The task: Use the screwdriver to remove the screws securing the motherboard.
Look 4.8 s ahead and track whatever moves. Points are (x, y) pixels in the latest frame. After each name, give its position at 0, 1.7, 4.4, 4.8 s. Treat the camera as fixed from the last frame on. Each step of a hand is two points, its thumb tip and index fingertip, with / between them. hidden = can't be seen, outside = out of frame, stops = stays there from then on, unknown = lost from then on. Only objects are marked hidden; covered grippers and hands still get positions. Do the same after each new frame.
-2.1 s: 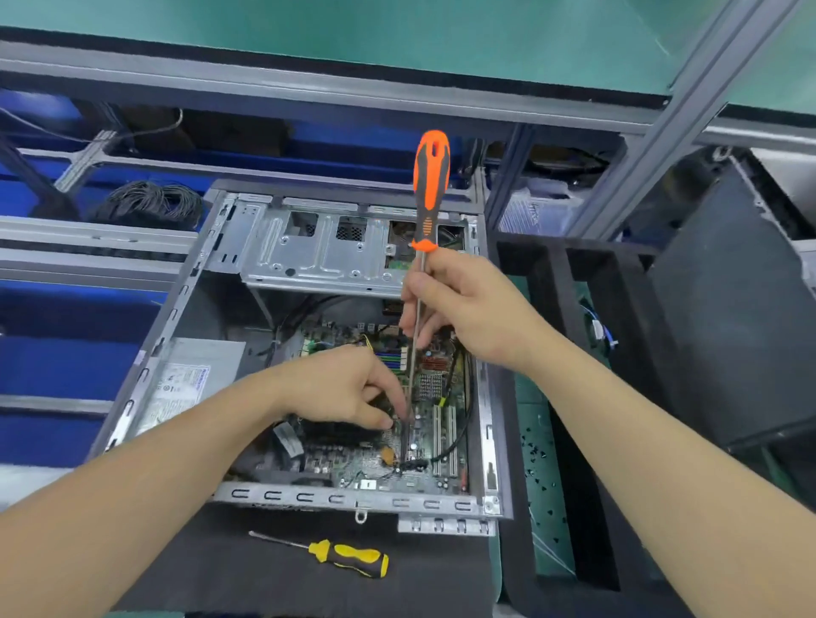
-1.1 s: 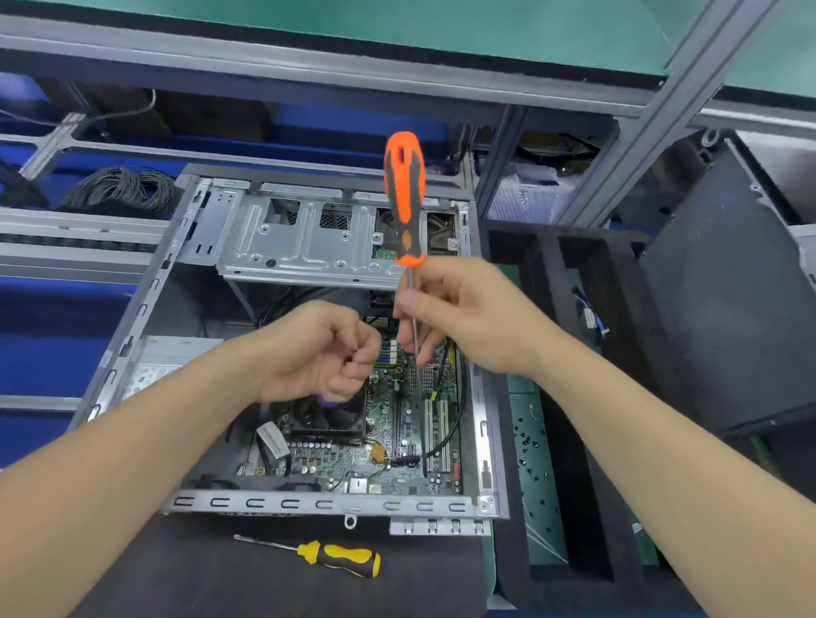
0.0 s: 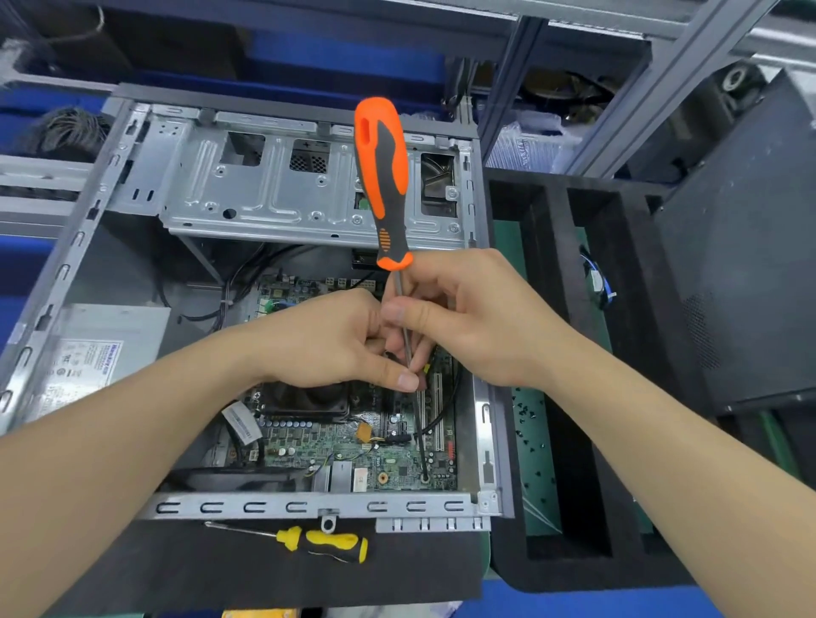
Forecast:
long orange and black screwdriver: (394, 252) (466, 356) (504, 341) (507, 296)
left hand: (427, 381)/(399, 372) (455, 446)/(435, 407) (514, 467)/(519, 429) (530, 435)/(536, 352)
right hand: (394, 304)/(404, 321) (498, 293)/(509, 304) unknown

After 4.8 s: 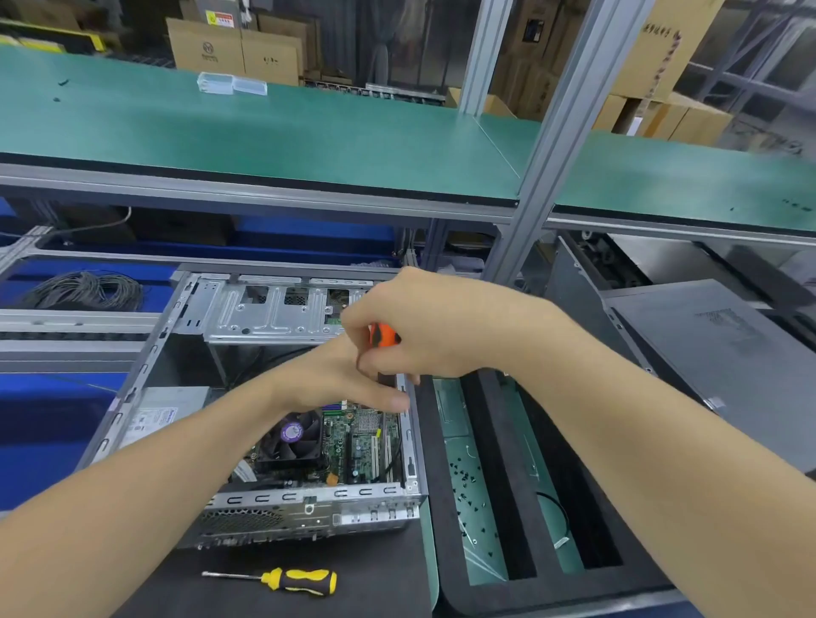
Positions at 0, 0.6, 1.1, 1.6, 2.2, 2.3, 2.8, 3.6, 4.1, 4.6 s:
long orange and black screwdriver: (384, 338) (382, 343) (397, 378) (377, 339) (368, 366) (363, 350) (330, 334) (358, 246) (377, 233) (406, 208)
left hand: (406, 403)/(413, 373) (404, 404)/(399, 381) (395, 396)/(414, 380) (398, 403)/(406, 369) (390, 411)/(377, 390) (392, 407)/(375, 382) (341, 425)/(332, 424) (367, 449)/(355, 435) (352, 424)/(338, 433) (310, 383)/(306, 386)
right hand: (380, 364)/(381, 366) (337, 356)/(387, 343) (411, 376)/(359, 374) (353, 353)/(361, 338) (379, 371)/(343, 338) (345, 371)/(346, 340) (324, 354)/(323, 349) (348, 258)/(351, 264) (365, 240)/(371, 250) (387, 217)/(387, 221)

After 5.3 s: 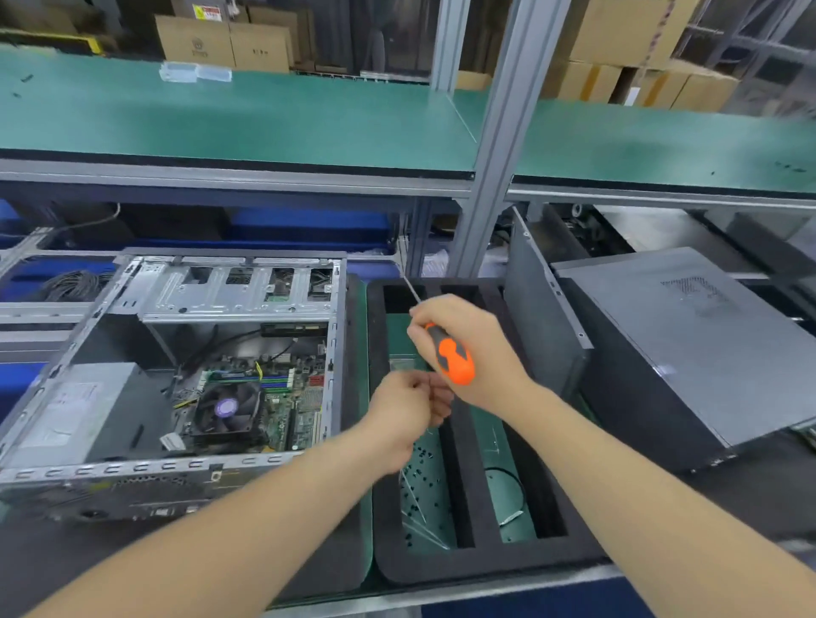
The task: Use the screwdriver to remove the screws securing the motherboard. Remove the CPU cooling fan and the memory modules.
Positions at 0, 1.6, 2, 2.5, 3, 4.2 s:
long orange and black screwdriver: (440, 339) (378, 470) (375, 438) (362, 500) stops
green motherboard with CPU fan: (251, 408) (251, 408) (251, 408) (251, 408) (230, 410) (236, 399)
left hand: (415, 397)/(445, 396) (389, 534)/(376, 507) (374, 511)/(366, 489) (249, 353)/(280, 345) (191, 415)/(213, 377) (210, 405)/(208, 357)
right hand: (420, 329)/(422, 333) (392, 467)/(369, 437) (400, 468)/(378, 436) (325, 341)/(307, 328) (219, 457)/(238, 380) (221, 413)/(233, 349)

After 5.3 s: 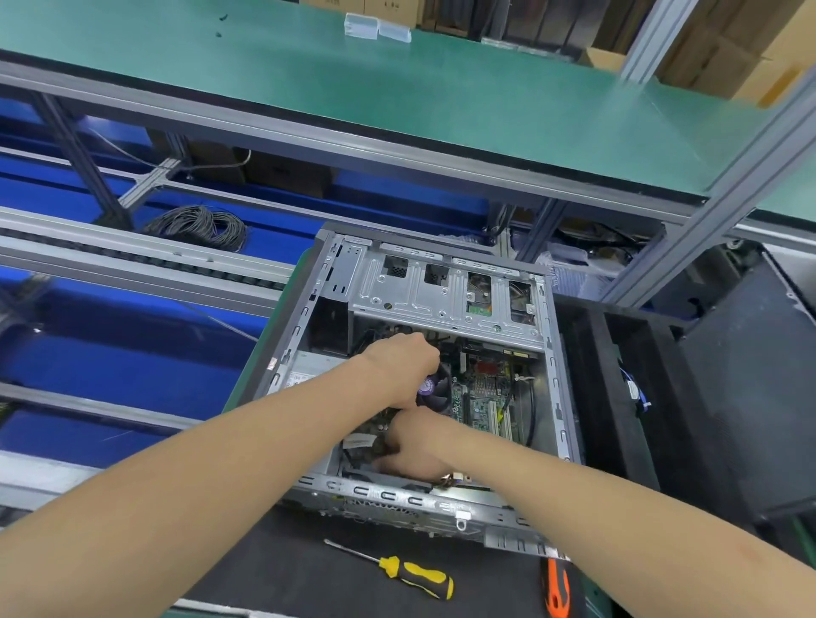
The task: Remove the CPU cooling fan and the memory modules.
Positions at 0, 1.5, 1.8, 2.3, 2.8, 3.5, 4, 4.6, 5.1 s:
green motherboard with CPU fan: (446, 408) (450, 417) (450, 417) (450, 417) (450, 417) (449, 419) (450, 426) (456, 425) (458, 429)
black cable with orange connector: hidden (469, 391) (446, 426) (448, 469) (463, 474) hidden hidden hidden hidden
left hand: (407, 397)/(414, 374) (464, 380)/(456, 407) (424, 425)/(432, 433) (454, 481)/(466, 462) (447, 493)/(446, 466) (438, 462)/(380, 453) (361, 440)/(368, 467) (357, 452)/(351, 472) (342, 438)/(333, 472)
right hand: (373, 464)/(412, 467) (455, 401)/(490, 439) (444, 470)/(459, 460) (450, 469)/(449, 464) (500, 464)/(485, 454) (439, 393)/(447, 363) (411, 424)/(418, 343) (425, 428)/(385, 413) (442, 403)/(382, 405)

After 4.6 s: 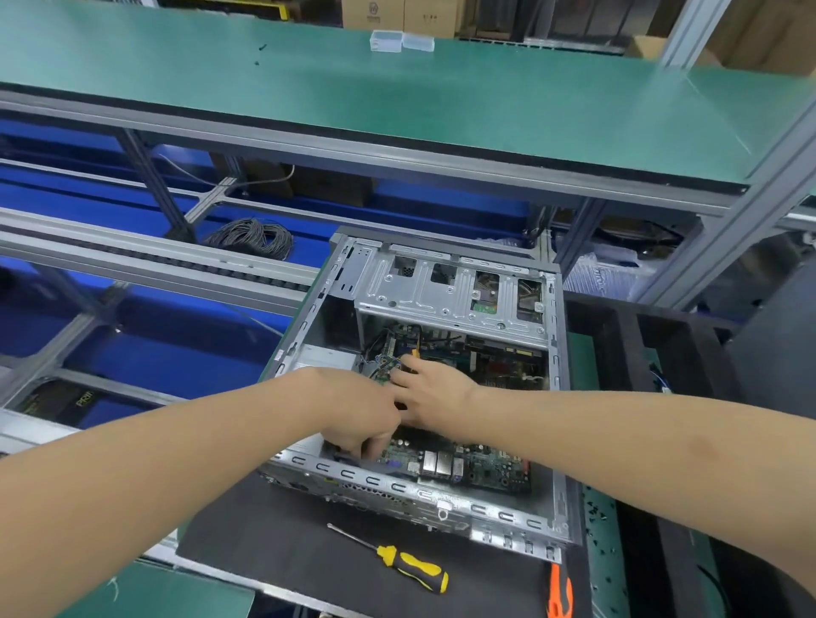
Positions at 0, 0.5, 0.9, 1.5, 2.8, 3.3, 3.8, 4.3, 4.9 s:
green motherboard with CPU fan: (446, 418) (448, 420) (447, 416) (448, 406) (440, 424) (427, 446) (432, 435) (455, 408) (441, 404)
left hand: (355, 441)/(345, 458) (340, 426)/(330, 457) (327, 429)/(330, 452) (349, 439)/(355, 452) (353, 415)/(358, 408) (359, 332)/(362, 341) (355, 316)/(372, 320) (366, 313)/(376, 300) (342, 319)/(359, 311)
right hand: (429, 424)/(391, 408) (447, 400)/(388, 399) (455, 386)/(395, 389) (474, 358)/(410, 360) (463, 404)/(390, 365) (449, 433)/(350, 410) (445, 405)/(356, 420) (465, 359)/(393, 377) (445, 354)/(371, 375)

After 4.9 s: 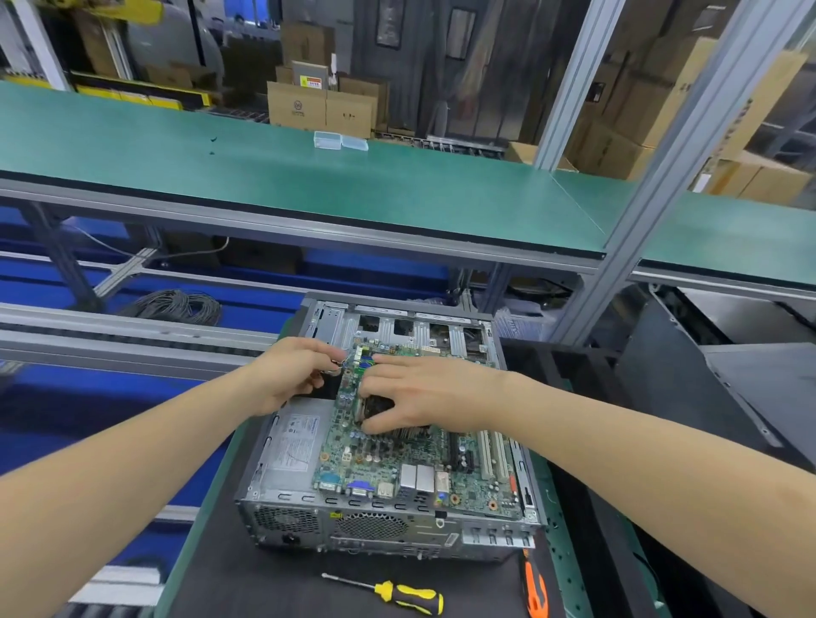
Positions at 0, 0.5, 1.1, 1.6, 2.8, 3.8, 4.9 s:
small yellow and black screwdriver: (388, 591) (388, 591) (388, 591) (391, 598) (464, 314) (448, 343) (444, 340)
left hand: (329, 370)/(343, 362) (327, 374)/(344, 380) (351, 345)/(362, 346) (352, 541)/(353, 580) (465, 349)/(462, 348) (434, 357)/(450, 376) (435, 366)/(450, 382)
right hand: (425, 387)/(367, 412) (418, 397)/(362, 422) (388, 444)/(358, 414) (390, 595)/(385, 589) (498, 298)/(512, 319) (452, 314)/(472, 327) (441, 318)/(472, 320)

